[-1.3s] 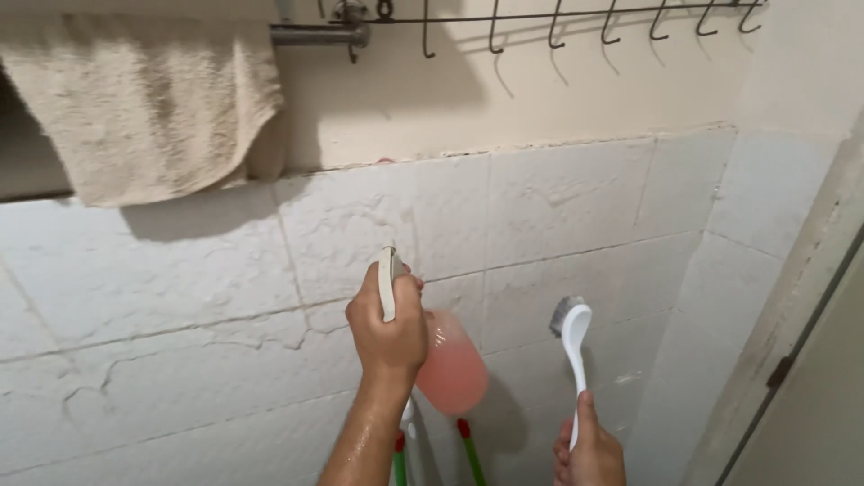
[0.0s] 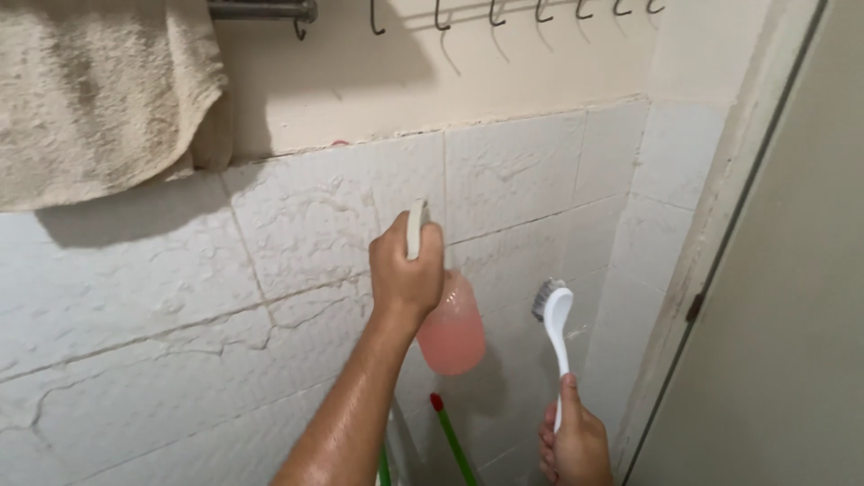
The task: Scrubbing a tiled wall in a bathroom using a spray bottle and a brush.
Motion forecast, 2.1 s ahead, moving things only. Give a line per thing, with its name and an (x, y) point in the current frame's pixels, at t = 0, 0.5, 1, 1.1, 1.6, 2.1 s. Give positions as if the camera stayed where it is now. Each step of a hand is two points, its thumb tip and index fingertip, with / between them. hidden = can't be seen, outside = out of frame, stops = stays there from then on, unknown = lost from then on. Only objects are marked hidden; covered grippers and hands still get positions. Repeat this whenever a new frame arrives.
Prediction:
spray bottle with pink liquid: (445, 305) (439, 256) (485, 197) (500, 187) (526, 174) (527, 174)
white scrub brush: (559, 340) (519, 218) (616, 126) (589, 134) (644, 153) (631, 217)
left hand: (428, 222)/(431, 235) (455, 178)/(453, 172) (506, 126)/(504, 129) (522, 113)/(517, 110) (550, 105)/(537, 129) (546, 102)/(537, 126)
right hand: (574, 377)/(552, 421) (534, 238)/(525, 283) (622, 135)/(613, 183) (601, 152)/(595, 195) (641, 170)/(632, 209) (634, 229)/(626, 265)

